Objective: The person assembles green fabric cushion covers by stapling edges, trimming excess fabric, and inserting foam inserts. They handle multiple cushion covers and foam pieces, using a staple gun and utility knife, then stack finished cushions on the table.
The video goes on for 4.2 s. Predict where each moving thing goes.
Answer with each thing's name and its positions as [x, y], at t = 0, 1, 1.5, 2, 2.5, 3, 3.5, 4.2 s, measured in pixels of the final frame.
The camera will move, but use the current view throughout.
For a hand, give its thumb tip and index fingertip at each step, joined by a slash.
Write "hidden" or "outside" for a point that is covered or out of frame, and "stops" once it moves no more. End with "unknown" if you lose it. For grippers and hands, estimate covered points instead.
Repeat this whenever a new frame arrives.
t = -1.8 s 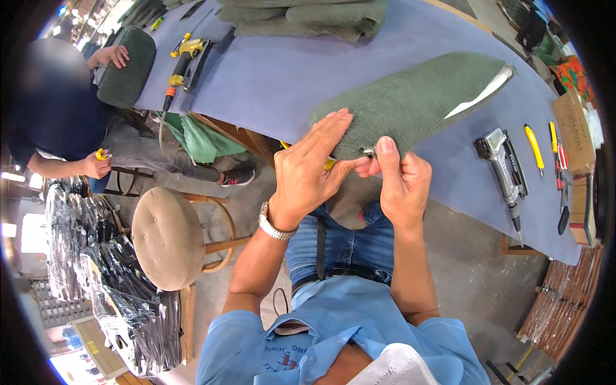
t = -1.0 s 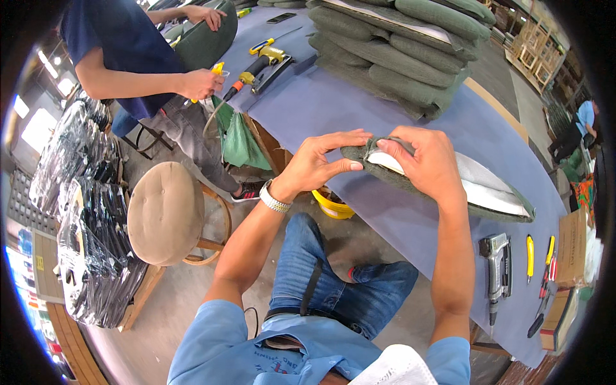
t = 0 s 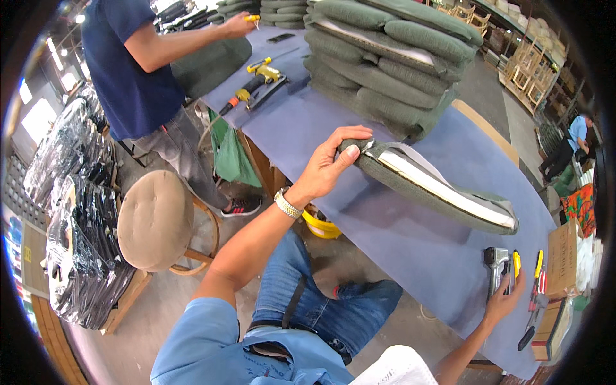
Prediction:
green fabric cushion: [433, 188] [410, 198] [416, 199] [415, 195] [400, 213] [394, 215] [406, 233] [410, 235]
silver pneumatic staple gun: [498, 269] [489, 280] [489, 280] [489, 280] [489, 280] [489, 280] hidden hidden
left hand: [358, 150]/[368, 136] [355, 187]/[363, 165] [355, 190]/[363, 164] [356, 198]/[365, 167] [325, 205]/[335, 181] [336, 209]/[334, 180] [334, 189]/[333, 178] [328, 188]/[323, 180]
right hand: [507, 276]/[520, 269] [365, 202]/[362, 195] [377, 197]/[365, 178] [372, 206]/[364, 193] [341, 206]/[342, 197] [341, 183]/[349, 184] [339, 193]/[341, 182] [330, 191]/[334, 185]

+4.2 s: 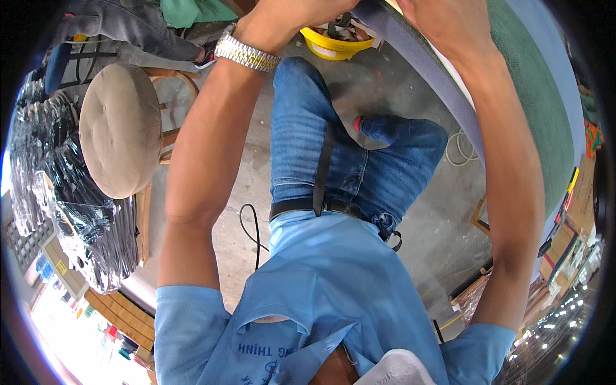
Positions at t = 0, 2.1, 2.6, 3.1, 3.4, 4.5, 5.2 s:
green fabric cushion: [537, 106] [474, 51] [472, 50] [488, 77] [484, 59] [518, 104] [510, 100]

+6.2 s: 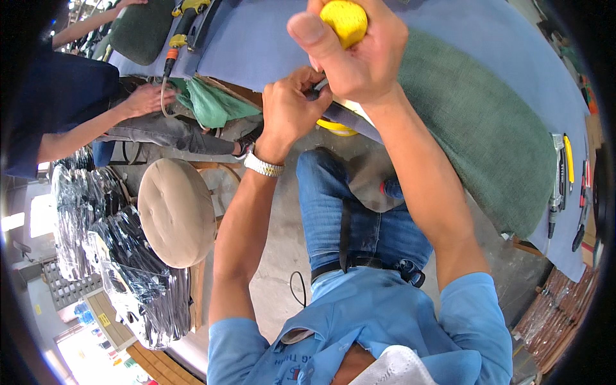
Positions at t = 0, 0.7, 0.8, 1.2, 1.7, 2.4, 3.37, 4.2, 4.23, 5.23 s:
green fabric cushion: [467, 130] [463, 125] [467, 135] [444, 118] [439, 130] [512, 132] [448, 101] [423, 107] [425, 108] [429, 164]
yellow and blue screwdriver: [341, 29] [358, 14] [480, 78] [580, 154] [564, 139] stops
left hand: [327, 92]/[319, 79] [325, 90]/[318, 77] [319, 93]/[316, 82] [297, 128]/[300, 123] [331, 35]/[313, 36] [530, 64]/[524, 47] [369, 139]/[414, 124] [320, 176]/[322, 163] [319, 174]/[323, 164] [306, 151]/[300, 175]
right hand: [277, 26]/[310, 14] outside/[341, 3] [527, 37]/[487, 16] [574, 144]/[580, 146] [500, 121]/[497, 103] [527, 167]/[553, 124] [496, 96]/[500, 83] [498, 38]/[478, 40] [500, 41]/[480, 42] [550, 138]/[536, 119]

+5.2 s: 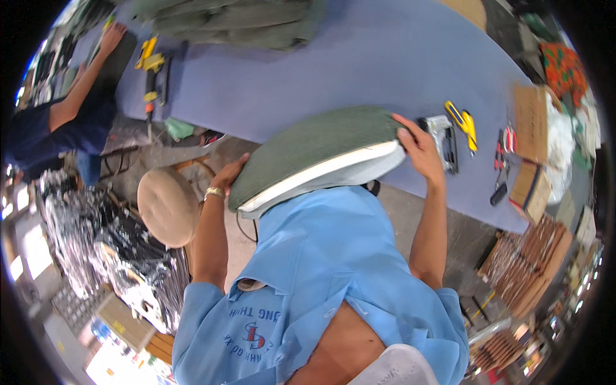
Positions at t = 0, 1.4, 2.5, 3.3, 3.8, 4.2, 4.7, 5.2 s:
green fabric cushion: [318, 154] [332, 91] outside stops
silver pneumatic staple gun: [440, 140] [440, 140] [440, 140] [440, 140] [446, 142] [449, 130] [479, 125] [489, 133]
left hand: [246, 155]/[248, 167] [201, 63]/[215, 42] [269, 134]/[269, 131] [319, 124]/[308, 131] [314, 109]/[300, 124] [297, 112]/[297, 123] [322, 119]/[323, 127] [463, 88]/[460, 79]
right hand: [398, 131]/[394, 116] [439, 145]/[452, 122] [358, 176]/[355, 178] [323, 209]/[321, 208] [430, 163]/[445, 158] [431, 139]/[441, 124] [471, 133]/[482, 125] unknown

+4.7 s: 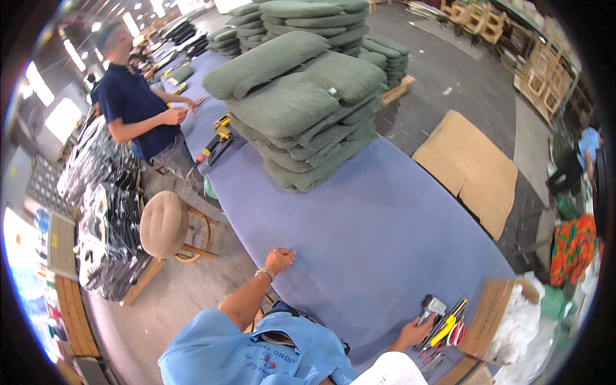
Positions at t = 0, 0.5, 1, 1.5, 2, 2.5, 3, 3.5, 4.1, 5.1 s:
green fabric cushion: [300, 10] [300, 10] [300, 10] [300, 10] [300, 10] [300, 10] [300, 10] [294, 8] [351, 13] [349, 237]
left hand: [296, 252]/[295, 259] [377, 272]/[378, 264] [360, 253]/[359, 248] [319, 307]/[323, 297] [317, 277]/[319, 267] [274, 198]/[275, 193] [263, 198]/[265, 188] [255, 196]/[258, 187] [281, 188]/[287, 176] [316, 226]/[313, 221]

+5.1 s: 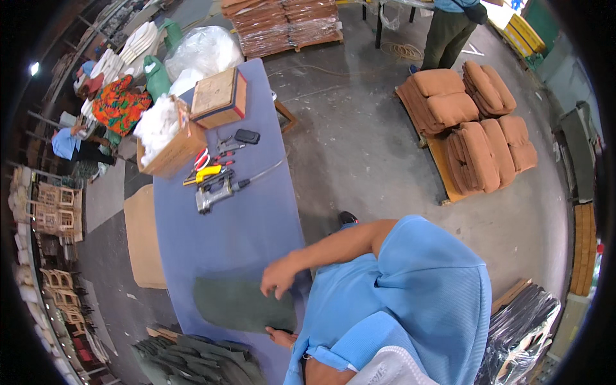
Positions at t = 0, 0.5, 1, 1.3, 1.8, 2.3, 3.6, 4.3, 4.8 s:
green fabric cushion: [243, 303] [219, 281] hidden hidden hidden hidden hidden hidden hidden
stack of brown cushions: [498, 150] [498, 150] [498, 150] [498, 150] [498, 150] [495, 151] [458, 94] stops
stack of brown cushions: [477, 156] [477, 156] [477, 156] [477, 156] [477, 156] [477, 156] [477, 156] [472, 162] [454, 142]
left hand: [262, 328]/[267, 329] [274, 185]/[263, 179] [314, 198]/[313, 197] [338, 142]/[333, 143] [452, 136]/[447, 136] [491, 129]/[483, 130] [440, 71]/[435, 71] [469, 131]/[460, 130] [436, 104]/[425, 112]
right hand: [281, 293]/[269, 290] [379, 148]/[380, 143] [398, 261]/[395, 264] [396, 235]/[395, 237] [468, 216]/[465, 218] [510, 187]/[507, 197] [484, 152]/[487, 159] [485, 192]/[479, 199] [478, 175]/[475, 184]

